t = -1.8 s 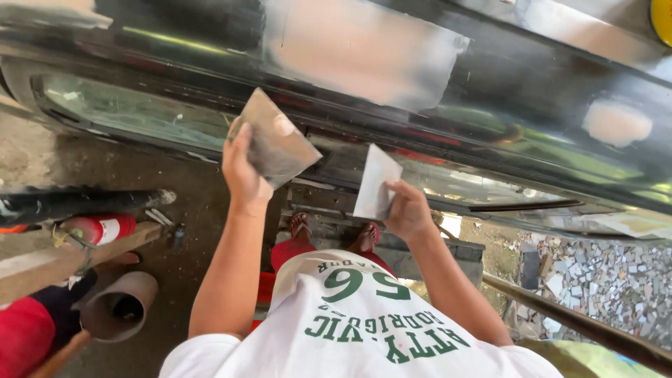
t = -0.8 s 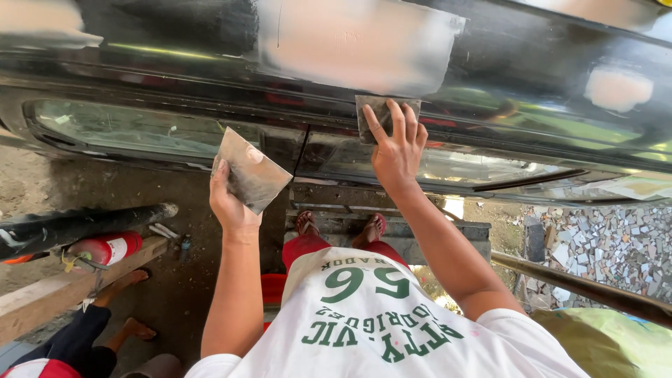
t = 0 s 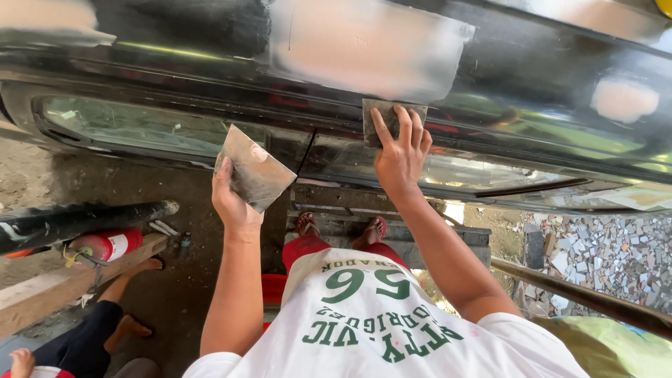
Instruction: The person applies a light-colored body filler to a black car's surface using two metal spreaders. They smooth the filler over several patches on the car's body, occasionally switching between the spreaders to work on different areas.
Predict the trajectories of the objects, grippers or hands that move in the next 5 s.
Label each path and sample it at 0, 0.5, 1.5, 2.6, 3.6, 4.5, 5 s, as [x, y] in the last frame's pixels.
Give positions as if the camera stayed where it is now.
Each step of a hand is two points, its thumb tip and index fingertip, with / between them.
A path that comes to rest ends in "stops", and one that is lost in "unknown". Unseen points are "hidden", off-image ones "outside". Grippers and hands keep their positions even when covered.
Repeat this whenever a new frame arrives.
metal spreader with a dab of filler: [255, 169] [248, 176] [209, 200] [182, 5] outside outside outside
plain metal spreader: [394, 123] [343, 115] [275, 167] outside outside outside outside
left hand: [228, 157]/[236, 148] [221, 166]/[228, 154] [179, 201]/[188, 188] [159, 31]/[175, 42] outside outside outside
right hand: [388, 145]/[373, 111] [344, 136]/[322, 104] [273, 177]/[259, 152] outside outside outside outside

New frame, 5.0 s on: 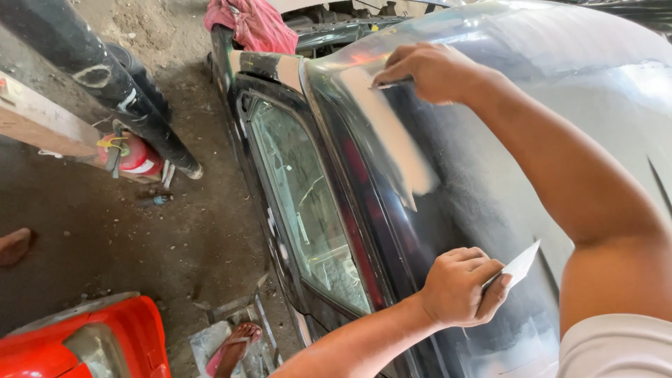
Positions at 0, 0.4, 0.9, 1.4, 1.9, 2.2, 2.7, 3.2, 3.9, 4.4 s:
metal spreader with a dab of filler: [519, 266] [521, 269] [519, 268] [512, 269] [470, 276] [453, 351] [505, 275] [518, 255] [518, 244] [511, 260]
plain metal spreader: [394, 83] [402, 71] [410, 78] [397, 90] [626, 312] outside [606, 290] [401, 85] [391, 113] outside
left hand: [506, 276]/[498, 279] [510, 279]/[503, 281] [508, 280]/[498, 283] [503, 279]/[493, 282] [426, 249]/[440, 254] [422, 328]/[455, 291] [441, 244]/[465, 216] [507, 264]/[518, 227] [508, 258]/[517, 225] [504, 255]/[510, 220]
right hand: [425, 74]/[371, 84] [432, 60]/[382, 75] [436, 68]/[389, 80] [431, 82]/[376, 95] [605, 329]/[598, 338] outside [640, 337]/[621, 323] [435, 80]/[383, 86] [425, 106]/[375, 119] outside

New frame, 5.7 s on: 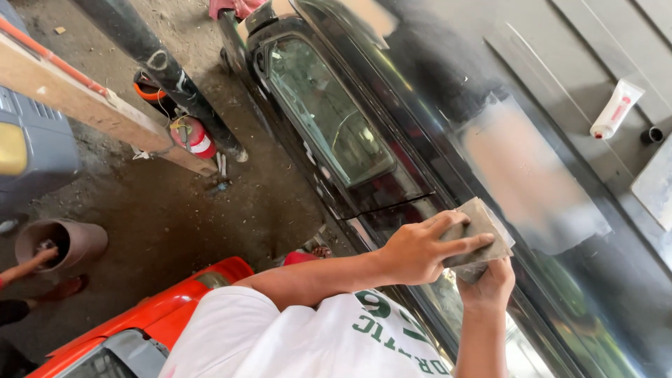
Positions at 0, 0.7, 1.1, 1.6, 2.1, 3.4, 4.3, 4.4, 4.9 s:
metal spreader with a dab of filler: [478, 233] [459, 293] outside outside outside [361, 267] [466, 277] [497, 295] [572, 326]
plain metal spreader: [485, 257] outside outside outside outside [564, 170] [616, 350] [577, 367] [571, 376]
left hand: [444, 245]/[487, 242] [466, 273]/[473, 275] outside outside outside [345, 264]/[339, 252] [452, 263]/[451, 245] [489, 281]/[497, 265] [566, 310]/[578, 309]
right hand: [479, 240]/[473, 230] [544, 376]/[538, 354] outside outside outside [599, 174]/[551, 165] [592, 344]/[599, 326] [559, 359]/[559, 337] outside/[568, 366]

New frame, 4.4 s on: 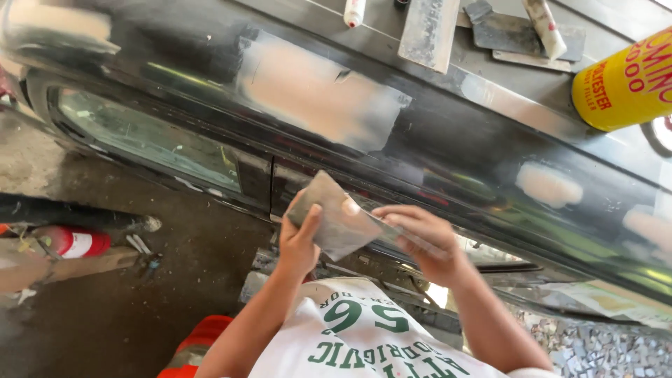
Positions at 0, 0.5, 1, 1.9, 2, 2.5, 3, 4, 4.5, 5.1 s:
metal spreader with a dab of filler: [335, 216] [398, 202] [419, 218] [451, 241] [451, 241] [451, 226] [514, 254] [459, 242] [464, 168] [469, 143]
plain metal spreader: [404, 235] [447, 237] [454, 239] [495, 250] [497, 249] [490, 245] [518, 249] [557, 237] [577, 201] [611, 131]
left hand: [321, 208]/[320, 191] [384, 192]/[396, 184] [408, 212]/[421, 201] [441, 236]/[450, 220] [439, 235]/[450, 220] [438, 240]/[435, 208] [514, 278]/[526, 246] [463, 222]/[450, 215] [467, 160]/[462, 159] [463, 134]/[454, 155]
right hand: [390, 238]/[381, 220] [444, 248]/[442, 230] [461, 245]/[450, 237] [507, 249]/[493, 251] [510, 248]/[496, 250] [500, 249]/[493, 243] [515, 252]/[510, 247] [567, 241]/[552, 246] [588, 203]/[597, 184] [623, 135]/[611, 126]

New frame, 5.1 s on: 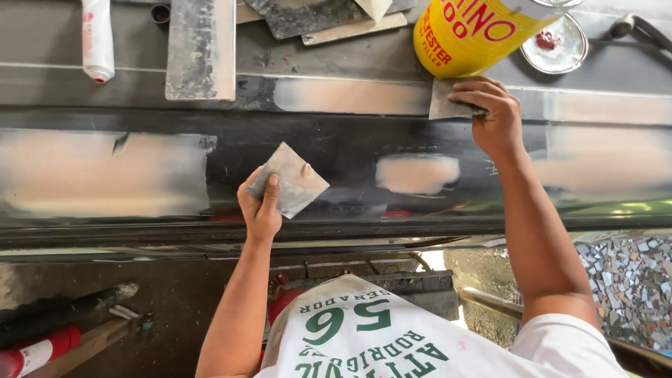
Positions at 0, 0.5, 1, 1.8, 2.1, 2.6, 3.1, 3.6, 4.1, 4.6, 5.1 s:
metal spreader with a dab of filler: [289, 181] [286, 185] [286, 189] [394, 285] [472, 313] [414, 263] [456, 298] [414, 278] [445, 295] [506, 302] [557, 327]
plain metal spreader: [454, 100] [390, 99] [293, 94] [509, 266] [532, 273] [463, 268] [473, 279] [503, 363] [528, 359] [538, 324] [644, 345]
left hand: [274, 175]/[279, 199] [272, 177]/[276, 201] [273, 179]/[280, 203] [392, 257]/[390, 255] [486, 284]/[473, 289] [392, 267]/[403, 264] [471, 312]/[461, 270] [416, 285]/[417, 272] [444, 290]/[452, 291] [504, 279]/[503, 256] [562, 322]/[561, 309]
right hand: [470, 100]/[449, 96] [406, 97]/[382, 98] [310, 86]/[286, 94] [513, 277]/[504, 213] [524, 283]/[522, 224] [473, 274]/[459, 249] [481, 284]/[486, 262] outside [533, 374]/[529, 374] [536, 334]/[536, 324] [651, 347]/[653, 345]

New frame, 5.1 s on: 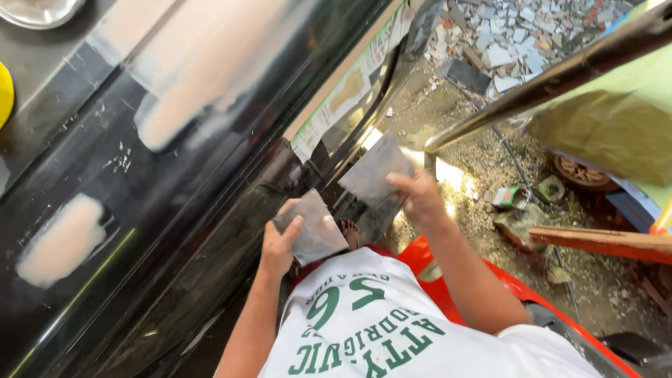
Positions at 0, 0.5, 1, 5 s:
metal spreader with a dab of filler: [312, 227] [316, 223] [188, 213] hidden
plain metal spreader: [378, 172] [312, 173] [152, 156] hidden
left hand: [306, 222]/[309, 204] [308, 214]/[315, 214] [177, 214]/[164, 211] unknown
right hand: [381, 170]/[388, 162] [337, 180]/[348, 173] [436, 197]/[418, 209] outside

